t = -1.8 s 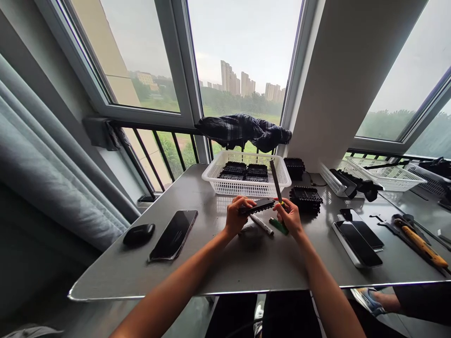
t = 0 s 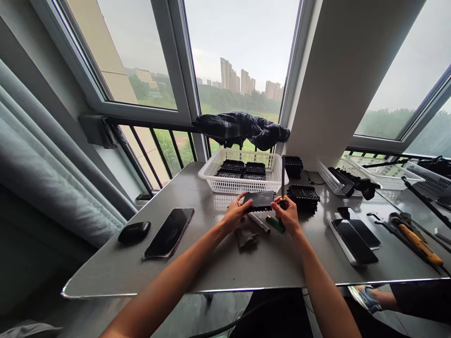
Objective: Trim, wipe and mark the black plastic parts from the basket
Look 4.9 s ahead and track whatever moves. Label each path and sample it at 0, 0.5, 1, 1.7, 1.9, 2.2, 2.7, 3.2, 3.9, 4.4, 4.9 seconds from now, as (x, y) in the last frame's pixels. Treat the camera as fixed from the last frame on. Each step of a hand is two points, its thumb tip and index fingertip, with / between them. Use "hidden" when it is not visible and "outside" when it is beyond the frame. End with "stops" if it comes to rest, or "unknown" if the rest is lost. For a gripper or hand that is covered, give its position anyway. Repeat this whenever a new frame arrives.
black plastic plate: (259, 200) (243, 197) (239, 196) (247, 195) (247, 195) (248, 195) (250, 196) (258, 197) (266, 205) (264, 203) (263, 201)
flat file with yellow-black handle: (283, 192) (273, 200) (276, 211) (277, 216) (291, 224) stops
green utility knife: (276, 224) (276, 224) (276, 224) (276, 224) (273, 221) (271, 220) (265, 211) (256, 218) (258, 220) (262, 222) (275, 222)
left hand: (252, 201)/(248, 193) (238, 196)/(232, 189) (232, 195)/(226, 188) (234, 194)/(232, 187) (233, 193)/(232, 187) (236, 193)/(234, 186) (241, 194)/(237, 187) (250, 205)/(248, 189) (256, 211)/(256, 207) (255, 210)/(255, 203) (255, 209)/(252, 205)
right hand: (272, 204)/(276, 204) (283, 203)/(279, 210) (277, 210)/(284, 218) (279, 214)/(286, 218) (271, 221)/(277, 220) (272, 224)/(273, 221) (261, 214)/(261, 214) (258, 207)/(254, 220) (259, 213)/(260, 223) (266, 211)/(263, 222) (278, 214)/(277, 224)

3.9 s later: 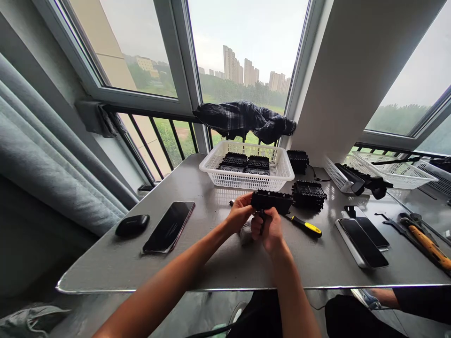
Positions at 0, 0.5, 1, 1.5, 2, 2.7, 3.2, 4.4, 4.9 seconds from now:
black plastic plate: (271, 202) (270, 199) (268, 198) (266, 197) (269, 204) (259, 199) (263, 204) (261, 200) (257, 202)
green utility knife: (263, 218) (267, 220) (281, 221) (289, 221) (292, 212) (278, 224) hidden (280, 228) (280, 228)
left hand: (260, 208)/(260, 203) (259, 207)/(259, 199) (259, 205)/(256, 201) (255, 206)/(255, 199) (263, 204)/(262, 200) (251, 200)/(248, 198) (257, 204)/(254, 194) (254, 193)/(254, 189) (256, 197)/(267, 197)
right hand: (264, 210)/(264, 221) (271, 208)/(268, 220) (284, 212)/(282, 222) (286, 207)/(284, 216) (285, 206)/(284, 207) (279, 226)/(275, 220) (277, 212)/(280, 205) (279, 211)/(281, 214) (281, 216)/(279, 222)

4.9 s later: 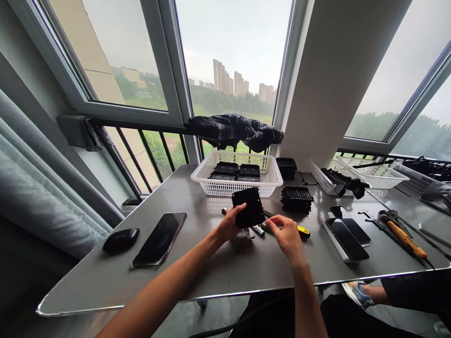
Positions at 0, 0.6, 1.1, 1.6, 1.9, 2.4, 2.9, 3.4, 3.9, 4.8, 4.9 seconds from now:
black plastic plate: (248, 207) (246, 206) (243, 205) (241, 202) (250, 205) (245, 214) (247, 217) (247, 217) (245, 215) stops
flat file with yellow-black handle: (297, 228) (283, 227) (279, 208) (259, 207) (273, 207) (272, 198) (253, 215) (255, 212) (258, 210) (262, 202) (269, 200)
left hand: (247, 203)/(258, 202) (246, 204)/(244, 199) (243, 202)/(230, 194) (239, 199)/(227, 194) (248, 203)/(240, 197) (244, 212)/(239, 205) (245, 215)/(239, 212) (244, 215)/(239, 209) (243, 213)/(238, 209) (240, 211)/(236, 208) (240, 211)/(235, 208)
right hand: (271, 220)/(269, 225) (291, 228)/(286, 223) (284, 212)/(280, 214) (253, 209)/(256, 208) (264, 209)/(266, 211) (275, 207)/(271, 217) (256, 217)/(263, 225) (261, 215)/(269, 225) (263, 213)/(269, 223) (271, 209)/(276, 220) (277, 208)/(279, 219)

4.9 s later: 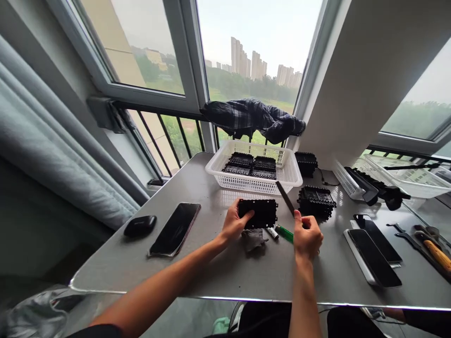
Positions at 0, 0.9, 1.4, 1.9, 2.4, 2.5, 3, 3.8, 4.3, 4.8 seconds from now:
flat file with yellow-black handle: (295, 213) (275, 222) (273, 221) (280, 216) (289, 215) (280, 218) (284, 217) (284, 218) (285, 221) (291, 222)
right hand: (294, 212)/(295, 223) (276, 220)/(280, 226) (271, 223)/(277, 226) (279, 214)/(283, 223) (288, 213)/(290, 223) (281, 214)/(284, 224) (284, 215)/(286, 224) (283, 216)/(286, 226) (281, 218)/(286, 231) (290, 218)/(295, 232)

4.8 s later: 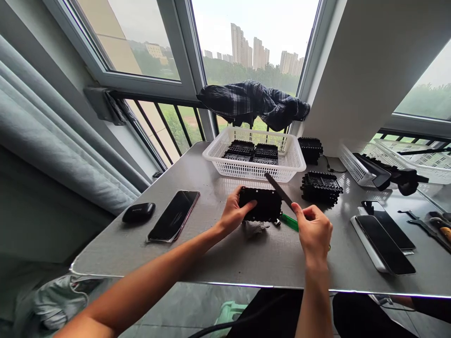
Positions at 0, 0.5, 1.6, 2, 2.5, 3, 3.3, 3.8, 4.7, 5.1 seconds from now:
black plastic plate: (260, 205) (265, 212) (267, 217) (259, 209) (256, 209) (256, 208) (256, 207) (254, 200) (262, 205) (265, 210)
flat file with yellow-black handle: (295, 208) (299, 209) (298, 210) (290, 211) (274, 212) (274, 212) (272, 213) (281, 215) (293, 215) (281, 218)
left hand: (259, 201)/(252, 195) (263, 208)/(256, 198) (269, 214)/(265, 201) (260, 205)/(250, 197) (260, 204)/(250, 192) (260, 203)/(249, 192) (258, 201)/(248, 192) (252, 194)/(240, 185) (259, 200)/(251, 195) (262, 204)/(253, 200)
right hand: (294, 203)/(299, 219) (278, 204)/(287, 206) (283, 205)/(283, 210) (292, 206)/(281, 220) (271, 211)/(272, 232) (270, 211)/(271, 232) (269, 211)/(269, 231) (267, 212)/(269, 218) (292, 212)/(291, 231) (277, 212)/(283, 222)

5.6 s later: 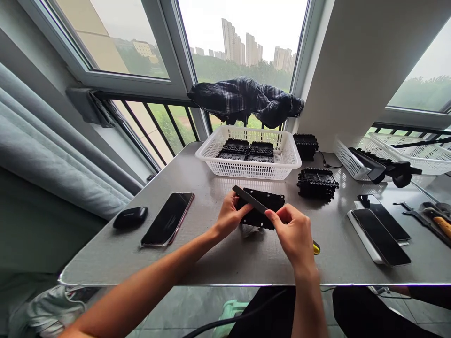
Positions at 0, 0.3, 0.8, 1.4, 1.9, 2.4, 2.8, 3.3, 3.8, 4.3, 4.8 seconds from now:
flat file with yellow-black handle: (275, 217) (294, 213) (293, 213) (296, 214) (299, 213) (288, 215) (284, 216) (291, 213) (288, 211) (288, 217) (297, 212)
left hand: (257, 203)/(248, 199) (256, 203)/(245, 200) (256, 203)/(246, 200) (257, 204)/(246, 201) (255, 202)/(245, 199) (256, 202)/(247, 199) (256, 203)/(246, 200) (261, 211)/(249, 207) (261, 204)/(254, 199) (251, 191)/(251, 192) (263, 211)/(259, 200)
right hand: (271, 210)/(278, 223) (286, 206)/(292, 222) (287, 205)/(293, 222) (288, 205)/(294, 222) (292, 205)/(299, 222) (283, 207)/(291, 223) (278, 208)/(287, 224) (272, 207)/(288, 200) (279, 206)/(278, 209) (272, 211)/(277, 202) (285, 204)/(283, 202)

